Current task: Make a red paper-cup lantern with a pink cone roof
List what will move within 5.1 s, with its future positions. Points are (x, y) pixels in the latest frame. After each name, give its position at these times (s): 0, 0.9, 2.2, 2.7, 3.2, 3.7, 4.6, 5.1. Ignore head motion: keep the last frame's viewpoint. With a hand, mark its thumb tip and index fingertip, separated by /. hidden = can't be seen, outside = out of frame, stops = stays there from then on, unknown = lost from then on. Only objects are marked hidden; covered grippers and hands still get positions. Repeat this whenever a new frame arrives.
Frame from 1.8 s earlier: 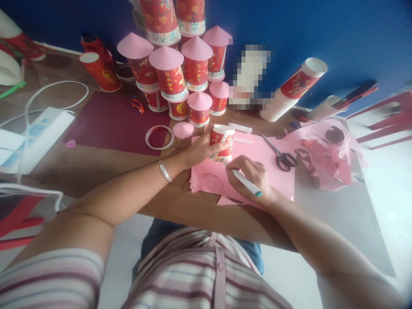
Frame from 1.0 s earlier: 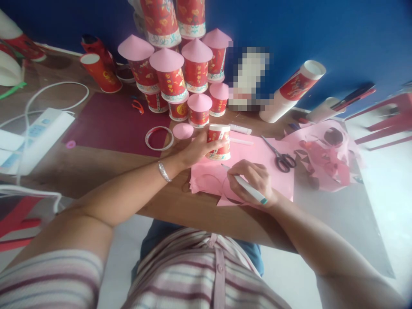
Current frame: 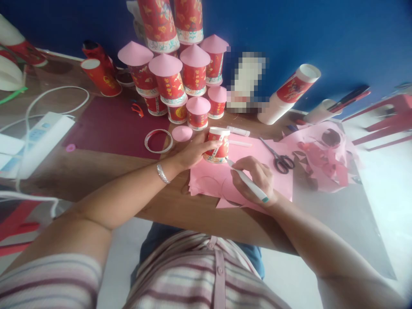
red patterned paper cup: (217, 145) (217, 145) (217, 145) (216, 144) (215, 146) (217, 146) (226, 149) (224, 146)
white marker with green end: (250, 184) (249, 184) (247, 183) (249, 183) (249, 183) (248, 158) (255, 154) (243, 157)
left hand: (225, 143)/(225, 140) (225, 143)/(223, 141) (226, 144)/(222, 141) (219, 137)/(221, 130) (226, 142)/(220, 144) (225, 138)/(222, 131) (220, 130)/(214, 134) (238, 161)/(229, 135)
right hand: (234, 168)/(233, 171) (234, 169)/(232, 170) (232, 169)/(230, 172) (233, 168)/(231, 171) (234, 168)/(231, 170) (226, 165)/(233, 145) (225, 171)/(249, 137) (221, 168)/(235, 141)

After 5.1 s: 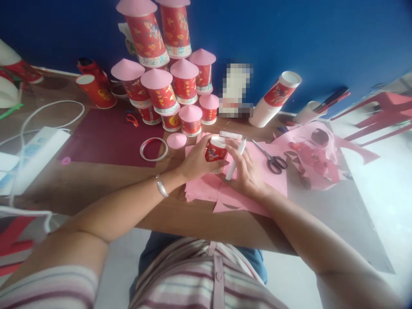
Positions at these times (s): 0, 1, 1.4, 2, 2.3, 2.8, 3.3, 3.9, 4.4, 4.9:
red patterned paper cup: (217, 151) (235, 139) (221, 149) (214, 143) (211, 143) (214, 145) (213, 146) (216, 148) stops
white marker with green end: (236, 160) (261, 148) (245, 152) (253, 157) (253, 164) (251, 165) (252, 165) (245, 173) (238, 174) (234, 173)
left hand: (230, 165)/(222, 140) (210, 140)/(212, 134) (217, 158)/(227, 150) (213, 145)/(217, 139) (214, 147)/(217, 141) (224, 152)/(218, 143) (224, 152)/(218, 146) (230, 159)/(217, 143) (231, 162)/(218, 142) (230, 163)/(217, 142)
right hand: (216, 173)/(226, 145) (229, 164)/(262, 130) (224, 167)/(239, 137) (242, 155)/(240, 140) (241, 155)/(236, 145) (236, 158)/(240, 156) (239, 157)/(237, 156) (231, 164)/(230, 160) (227, 166)/(223, 161) (224, 166)/(221, 162)

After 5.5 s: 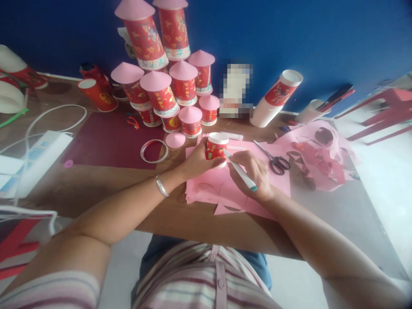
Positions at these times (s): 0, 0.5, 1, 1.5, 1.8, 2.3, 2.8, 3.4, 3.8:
white marker with green end: (241, 173) (245, 172) (245, 171) (244, 175) (243, 176) (245, 176) (234, 181) stops
left hand: (231, 159)/(218, 144) (228, 161)/(218, 149) (228, 161)/(219, 153) (226, 160)/(218, 149) (226, 161)/(220, 149) (226, 163)/(220, 148) (229, 167)/(218, 144) stops
right hand: (231, 164)/(228, 161) (234, 161)/(231, 159) (234, 161)/(231, 159) (231, 166)/(228, 164) (230, 167)/(228, 165) (232, 166)/(230, 164) (228, 173)/(219, 168) (227, 170)/(219, 165) (226, 171)/(219, 169)

